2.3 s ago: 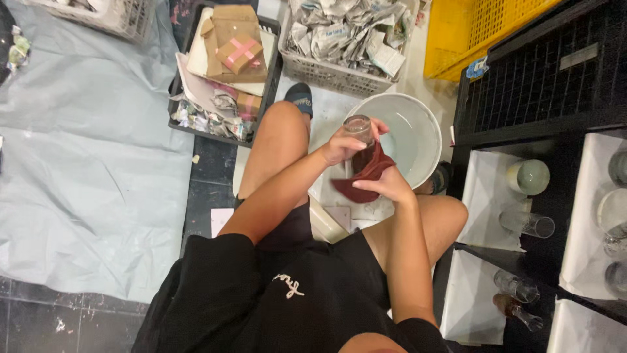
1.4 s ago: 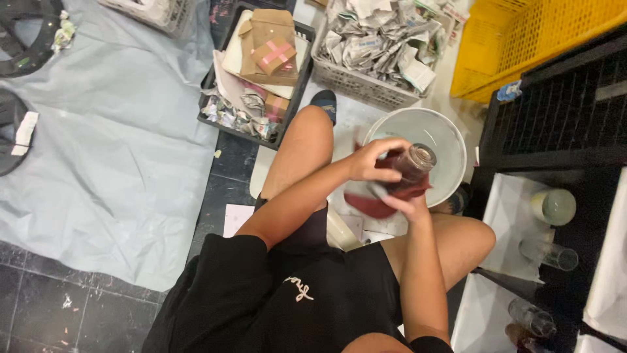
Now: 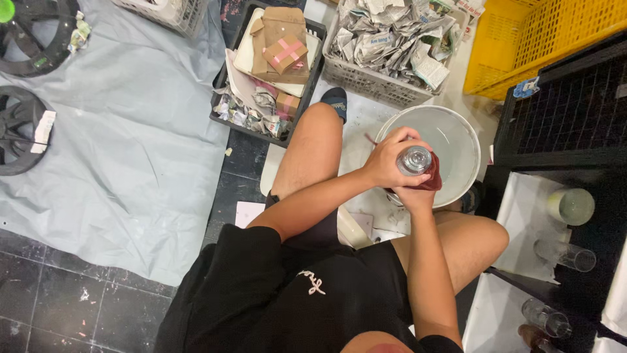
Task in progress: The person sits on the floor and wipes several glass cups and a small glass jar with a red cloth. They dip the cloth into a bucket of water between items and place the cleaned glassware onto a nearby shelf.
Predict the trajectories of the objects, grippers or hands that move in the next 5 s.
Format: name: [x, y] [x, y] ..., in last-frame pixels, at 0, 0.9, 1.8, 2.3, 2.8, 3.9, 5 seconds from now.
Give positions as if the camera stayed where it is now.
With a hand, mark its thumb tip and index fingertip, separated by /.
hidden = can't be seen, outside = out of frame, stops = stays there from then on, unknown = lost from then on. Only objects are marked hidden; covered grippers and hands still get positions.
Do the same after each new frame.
tall clear glass cup: [414, 163] [389, 131] [376, 145] [388, 153] [405, 161] [398, 146] [385, 139]
red cloth: [428, 175] [418, 163] [386, 181] [394, 177] [409, 190] [391, 178] [391, 177]
left hand: [427, 178]/[428, 151] [368, 108]/[376, 112] [373, 138]/[381, 129] [392, 123]/[389, 113] [406, 145]/[408, 139] [399, 134]/[410, 123] [395, 163]/[402, 125]
right hand: [387, 175]/[417, 149] [394, 184]/[407, 161] [386, 189]/[387, 166] [376, 178]/[387, 159] [380, 186]/[394, 164] [394, 183]/[400, 155] [398, 178]/[397, 157]

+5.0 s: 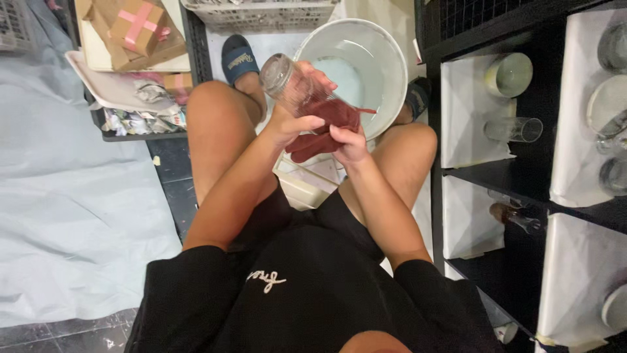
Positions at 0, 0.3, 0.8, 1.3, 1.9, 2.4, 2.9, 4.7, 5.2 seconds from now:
tall clear glass cup: [299, 91] [291, 79] [263, 74] [303, 93] [303, 93] [350, 87] [438, 129] hidden hidden
red cloth: [325, 129] [326, 117] [386, 86] [321, 130] [329, 119] [391, 128] [457, 154] [467, 101] [463, 200]
left hand: [318, 121]/[309, 68] [309, 97]/[292, 52] [232, 62]/[259, 46] [292, 69]/[309, 65] [301, 76]/[304, 63] [343, 85]/[346, 75] [372, 156]/[371, 147] [359, 171]/[374, 148] [364, 165]/[381, 152]
right hand: [333, 129]/[325, 102] [332, 105]/[332, 96] [381, 121]/[373, 88] [297, 151]/[305, 138] [310, 139]/[311, 102] [363, 127]/[373, 109] [433, 154]/[444, 146] [471, 107]/[480, 99] [459, 200]/[471, 193]

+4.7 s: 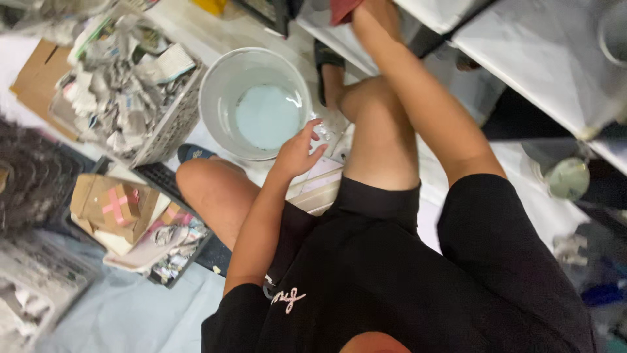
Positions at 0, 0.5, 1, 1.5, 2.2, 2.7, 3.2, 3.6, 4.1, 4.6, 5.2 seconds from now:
red cloth: [342, 10] [422, 79] [432, 68] [438, 75] [390, 114] [313, 47] [305, 60] [261, 46] [249, 108] [260, 108] [280, 75]
small clear glass bottle: hidden hidden hidden hidden [352, 120] [237, 98] [231, 94] [209, 85] [229, 94] [251, 82] [254, 85]
left hand: [327, 148]/[319, 121] [319, 142]/[320, 120] [353, 139]/[355, 117] [362, 155]/[364, 126] [337, 129]/[343, 107] [246, 110]/[237, 105] [242, 103]/[228, 94] [215, 100]/[232, 93] [244, 112]/[229, 88] [271, 107]/[270, 87] [252, 99]/[259, 96]
right hand: [350, 9]/outside [419, 82]/[421, 66] [447, 38]/[451, 33] [459, 55]/[464, 44] [387, 113]/[379, 98] [316, 42]/[298, 36] [324, 28]/[301, 37] [277, 52]/[256, 42] [247, 100]/[238, 74] [257, 86]/[240, 82] [269, 50]/[243, 57]

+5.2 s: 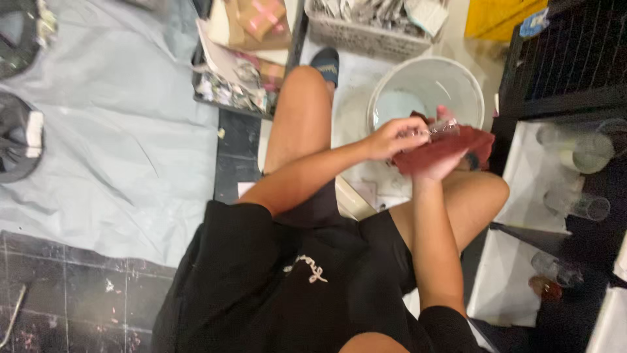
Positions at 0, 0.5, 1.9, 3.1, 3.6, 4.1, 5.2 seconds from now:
red cloth: [446, 150] [435, 145] [458, 156] [408, 163] [394, 166] [426, 157] [414, 152]
small clear glass bottle: [431, 130] [420, 139] [425, 142] [410, 132] [396, 139] [375, 101] [391, 131]
left hand: [421, 136]/[422, 140] [414, 152]/[420, 142] [426, 141]/[435, 135] [422, 148]/[428, 131] [408, 153]/[417, 137] [370, 82]/[384, 77] [394, 140]/[397, 124]
right hand: [469, 135]/[451, 108] [443, 131]/[438, 110] [481, 143]/[473, 133] [408, 139]/[412, 136] [391, 151]/[393, 151] [418, 141]/[423, 141] [400, 154]/[405, 132]

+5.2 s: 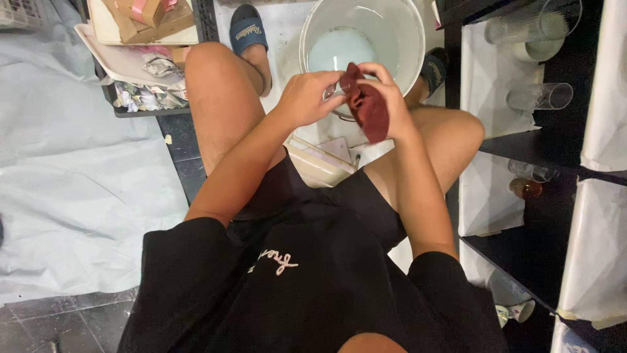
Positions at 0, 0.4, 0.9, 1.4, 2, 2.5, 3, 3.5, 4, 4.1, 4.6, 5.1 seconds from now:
red cloth: [367, 106] [394, 106] [369, 95] [382, 91] [332, 75] [337, 75] [361, 61] [368, 77] [350, 76] [346, 82] [339, 119] [359, 78]
small clear glass bottle: [336, 89] [366, 92] [343, 65] [339, 59] hidden hidden [334, 76] [337, 62] [338, 73] [335, 80] [338, 91] [323, 70]
left hand: [342, 98]/[341, 80] [377, 115]/[379, 82] [354, 81]/[349, 70] [354, 68]/[351, 53] [327, 96]/[332, 86] [333, 94]/[332, 77] [332, 67]/[343, 73] [339, 64]/[340, 50] [351, 90]/[352, 67] [347, 97]/[347, 76] [344, 119]/[343, 95] [341, 67]/[330, 61]
right hand: [354, 112]/[352, 85] [383, 88]/[388, 70] [374, 83]/[384, 84] [411, 67]/[402, 57] [341, 99]/[344, 71] [348, 92]/[350, 60] [380, 74]/[379, 50] [341, 106]/[368, 72] [340, 101]/[361, 47] [328, 121]/[350, 55] [334, 115]/[335, 101] [329, 91]/[360, 50]

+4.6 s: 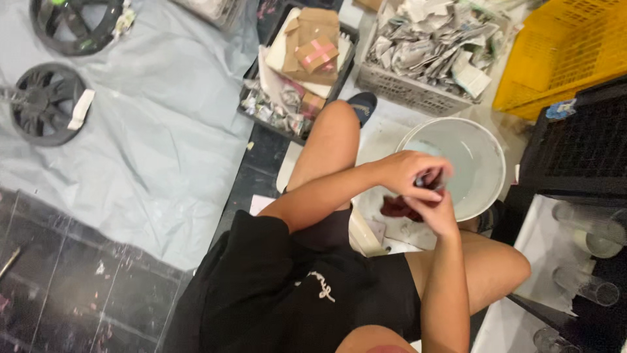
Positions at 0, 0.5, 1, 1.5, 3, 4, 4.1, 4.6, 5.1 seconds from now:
red cloth: [411, 201] [450, 177] [437, 184] [422, 187] [432, 195] [352, 163] [354, 164] [370, 150] [358, 162]
small clear glass bottle: [428, 179] [424, 160] [416, 156] [414, 158] [422, 171] [410, 157] [404, 161] [412, 147] [414, 146]
left hand: [432, 200]/[438, 183] [441, 164]/[431, 156] [429, 152]/[422, 160] [431, 161]/[421, 158] [428, 154]/[426, 168] [417, 160]/[405, 149] [409, 159]/[396, 148] [410, 151]/[397, 145] [412, 150]/[401, 144]
right hand: [410, 196]/[415, 186] [422, 176]/[459, 160] [457, 213]/[438, 175] [418, 181]/[438, 168] [475, 188]/[485, 168] [369, 184]/[369, 178] [372, 164]/[372, 161] [393, 148]/[382, 144] [376, 142]/[368, 137]

